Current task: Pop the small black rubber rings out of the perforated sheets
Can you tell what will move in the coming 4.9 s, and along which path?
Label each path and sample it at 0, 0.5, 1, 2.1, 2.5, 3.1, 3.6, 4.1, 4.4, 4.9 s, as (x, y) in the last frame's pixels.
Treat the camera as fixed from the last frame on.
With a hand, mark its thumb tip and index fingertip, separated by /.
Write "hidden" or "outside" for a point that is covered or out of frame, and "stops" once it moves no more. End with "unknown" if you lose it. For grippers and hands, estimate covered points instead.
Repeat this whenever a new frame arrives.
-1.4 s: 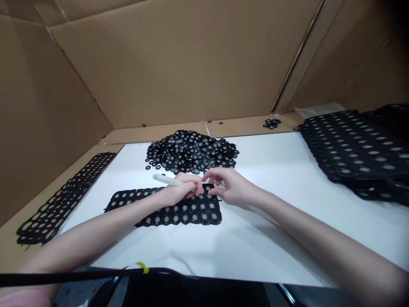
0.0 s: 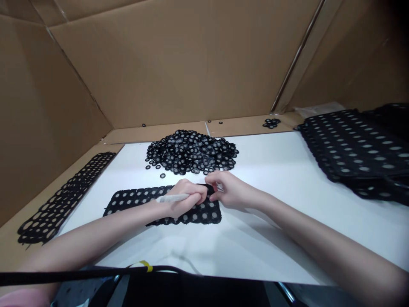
white pen-shaped tool: (179, 198) (178, 196) (178, 200) (174, 203) (178, 204) (177, 202) (178, 202) (176, 197) (174, 202) (179, 208)
black perforated rubber sheet: (164, 206) (164, 206) (164, 206) (163, 202) (163, 202) (164, 202) (164, 202) (163, 199) stops
left hand: (198, 196)/(195, 205) (198, 196)/(194, 205) (198, 199)/(193, 208) (199, 201)/(196, 214) (201, 202)/(196, 214) (201, 203)/(194, 214) (201, 204)/(195, 214) (199, 197)/(196, 207) (199, 199)/(196, 212) (204, 204)/(199, 215)
right hand: (217, 197)/(221, 191) (218, 197)/(221, 190) (216, 198)/(220, 190) (218, 205)/(213, 197) (219, 204)/(212, 197) (221, 204)/(218, 194) (222, 204)/(218, 194) (215, 210)/(215, 191) (217, 205)/(216, 187) (219, 205)/(215, 189)

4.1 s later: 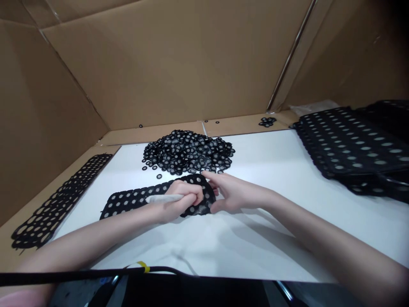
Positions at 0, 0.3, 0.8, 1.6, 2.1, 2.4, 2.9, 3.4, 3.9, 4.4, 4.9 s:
white pen-shaped tool: (172, 198) (169, 202) (175, 208) (179, 206) (178, 205) (177, 205) (166, 186) (171, 183) (174, 188) (179, 197) (179, 192)
black perforated rubber sheet: (159, 200) (160, 196) (160, 197) (160, 197) (160, 196) (159, 196) (168, 202) (173, 206) stops
left hand: (195, 197)/(192, 207) (195, 199)/(192, 212) (199, 203)/(194, 214) (201, 207)/(196, 215) (200, 208)/(194, 216) (199, 208)/(193, 216) (190, 190)/(188, 200) (190, 183)/(191, 192) (193, 186)/(191, 195) (197, 191)/(193, 199) (197, 191)/(192, 198)
right hand: (211, 210)/(211, 191) (213, 204)/(212, 186) (215, 204)/(211, 189) (215, 206)/(211, 191) (215, 205)/(211, 191) (215, 205)/(211, 190) (223, 213)/(211, 190) (206, 188)/(205, 183) (209, 186)/(212, 187) (213, 187)/(213, 189) (212, 186)/(213, 188)

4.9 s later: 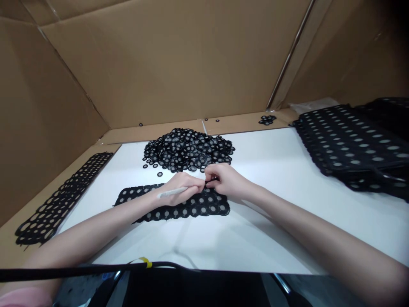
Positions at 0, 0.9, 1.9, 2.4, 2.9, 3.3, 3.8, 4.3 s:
white pen-shaped tool: (180, 189) (178, 185) (169, 184) (172, 193) (176, 193) (176, 191) (175, 193) (168, 190)
right hand: (212, 184)/(213, 185) (211, 183)/(208, 184) (209, 191)/(209, 183) (214, 191)/(215, 188) (215, 190)/(214, 188) (214, 190)/(213, 189) (211, 196)/(212, 189) (215, 205)/(222, 193)

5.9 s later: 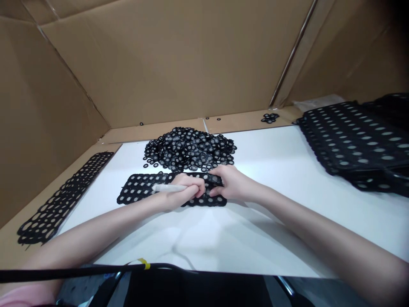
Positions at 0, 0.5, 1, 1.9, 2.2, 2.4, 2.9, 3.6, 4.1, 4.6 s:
white pen-shaped tool: (176, 188) (174, 190) (174, 194) (173, 195) (165, 185) (171, 192) (173, 194) (173, 192) (172, 192) (176, 200)
left hand: (196, 188)/(195, 199) (196, 191)/(193, 202) (196, 194)/(192, 205) (196, 189)/(196, 200) (190, 185)/(192, 196) (194, 191)/(196, 203) (196, 193)/(196, 205) (195, 195)/(193, 205) (195, 194)/(196, 205) (198, 197)/(195, 207)
right hand: (212, 193)/(217, 188) (213, 192)/(215, 189) (212, 194)/(216, 189) (209, 196)/(205, 182) (212, 197)/(205, 179) (213, 196)/(204, 177) (214, 196)/(200, 171) (214, 197)/(201, 178) (215, 197)/(200, 175) (214, 197)/(198, 173)

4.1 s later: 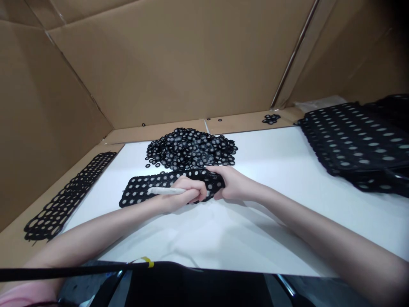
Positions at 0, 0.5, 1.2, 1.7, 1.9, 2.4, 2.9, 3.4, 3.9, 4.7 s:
white pen-shaped tool: (174, 191) (177, 199) (174, 186) (170, 175) (176, 179) (176, 175) (172, 185) (177, 183) (175, 184) (175, 188)
black perforated rubber sheet: (173, 188) (173, 187) (173, 188) (180, 186) (183, 195) (177, 195) (177, 197) (180, 200) stops
left hand: (196, 193)/(197, 204) (199, 196)/(196, 206) (195, 193)/(194, 202) (193, 176)/(194, 184) (195, 182)/(197, 189) (193, 178)/(196, 186) (194, 181)/(198, 189) (197, 184)/(201, 193) (195, 178)/(200, 183) (194, 181)/(199, 192)
right hand: (216, 197)/(201, 175) (215, 196)/(200, 173) (215, 196)/(201, 169) (209, 177)/(207, 170) (207, 176)/(207, 178) (209, 178)/(211, 176) (204, 184)/(201, 179) (206, 183)/(207, 185) (207, 181)/(206, 181) (209, 182)/(212, 183)

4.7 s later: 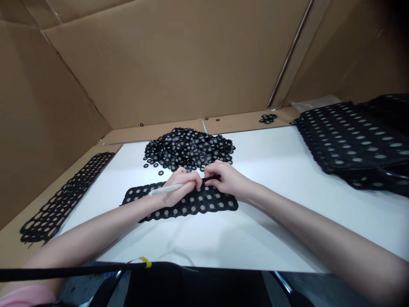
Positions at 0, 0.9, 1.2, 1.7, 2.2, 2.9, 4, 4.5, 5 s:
white pen-shaped tool: (173, 188) (179, 196) (178, 190) (174, 179) (172, 192) (173, 200) (175, 190) (175, 192) (168, 187)
left hand: (192, 180)/(197, 191) (196, 187)/(194, 195) (195, 184)/(194, 194) (193, 181)/(192, 191) (194, 187)/(195, 199) (195, 190)/(196, 201) (194, 188)/(191, 198) (194, 189)/(192, 200) (191, 184)/(189, 194)
right hand: (207, 182)/(210, 183) (209, 182)/(212, 184) (210, 181)/(212, 183) (206, 187)/(207, 181) (209, 192)/(212, 185) (210, 192)/(215, 183) (210, 191)/(213, 183) (209, 191)/(213, 185) (207, 197)/(208, 182)

